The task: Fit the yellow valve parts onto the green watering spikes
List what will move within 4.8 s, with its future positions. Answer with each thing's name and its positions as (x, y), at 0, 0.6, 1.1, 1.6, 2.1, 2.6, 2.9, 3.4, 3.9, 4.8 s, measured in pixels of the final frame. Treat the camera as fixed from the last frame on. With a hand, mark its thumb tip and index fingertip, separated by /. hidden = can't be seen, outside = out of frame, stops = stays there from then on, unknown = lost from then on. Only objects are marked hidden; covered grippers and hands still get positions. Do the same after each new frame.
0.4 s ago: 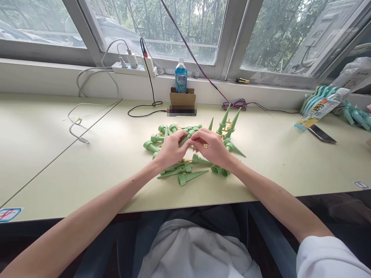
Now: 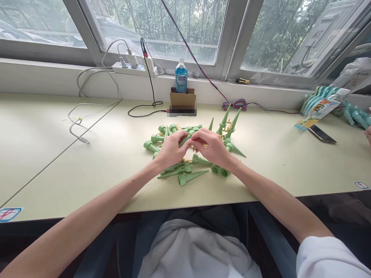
left hand: (191, 141)/(190, 145) (190, 141)/(191, 144) (194, 135)/(191, 141) (195, 134)/(194, 140) (198, 137)/(194, 140) (200, 138)/(190, 136) (199, 139)/(188, 130) (201, 143)/(192, 129) (199, 143)/(192, 130) (198, 139)/(189, 136)
right hand: (192, 141)/(193, 144) (192, 141)/(193, 145) (197, 135)/(192, 138) (199, 133)/(196, 136) (201, 131)/(198, 135) (199, 132)/(197, 136) (197, 133)/(198, 136) (196, 133)/(198, 136) (196, 133)/(197, 136) (199, 131)/(198, 139)

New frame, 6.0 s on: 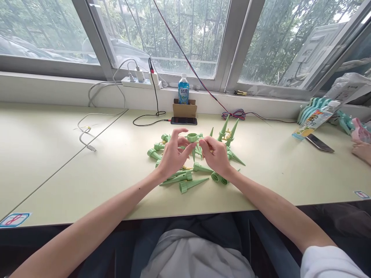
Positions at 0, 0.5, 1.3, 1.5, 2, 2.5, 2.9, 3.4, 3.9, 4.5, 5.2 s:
left hand: (197, 144)/(190, 134) (198, 145)/(194, 143) (192, 135)/(193, 140) (196, 141)/(196, 139) (198, 147)/(195, 130) (198, 148)/(199, 136) (191, 136)/(192, 144) (194, 138)/(193, 145) (199, 148)/(193, 141) (197, 145)/(191, 136) (189, 133)/(188, 150)

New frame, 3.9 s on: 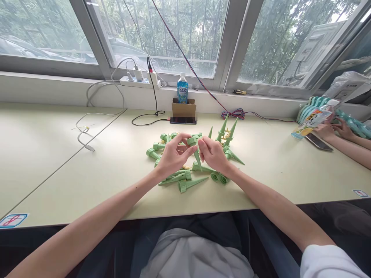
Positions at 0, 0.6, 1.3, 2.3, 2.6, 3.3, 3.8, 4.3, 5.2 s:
green watering spike: (195, 148) (192, 144) (190, 144) (194, 144) (196, 145) (195, 138) (196, 139) (197, 139) (192, 144)
left hand: (198, 148)/(192, 141) (196, 145)/(190, 136) (188, 133)/(187, 150) (193, 139)/(194, 138) (196, 142)/(195, 135) (199, 151)/(195, 137) (200, 151)/(198, 137) (200, 148)/(202, 140) (193, 136)/(190, 150)

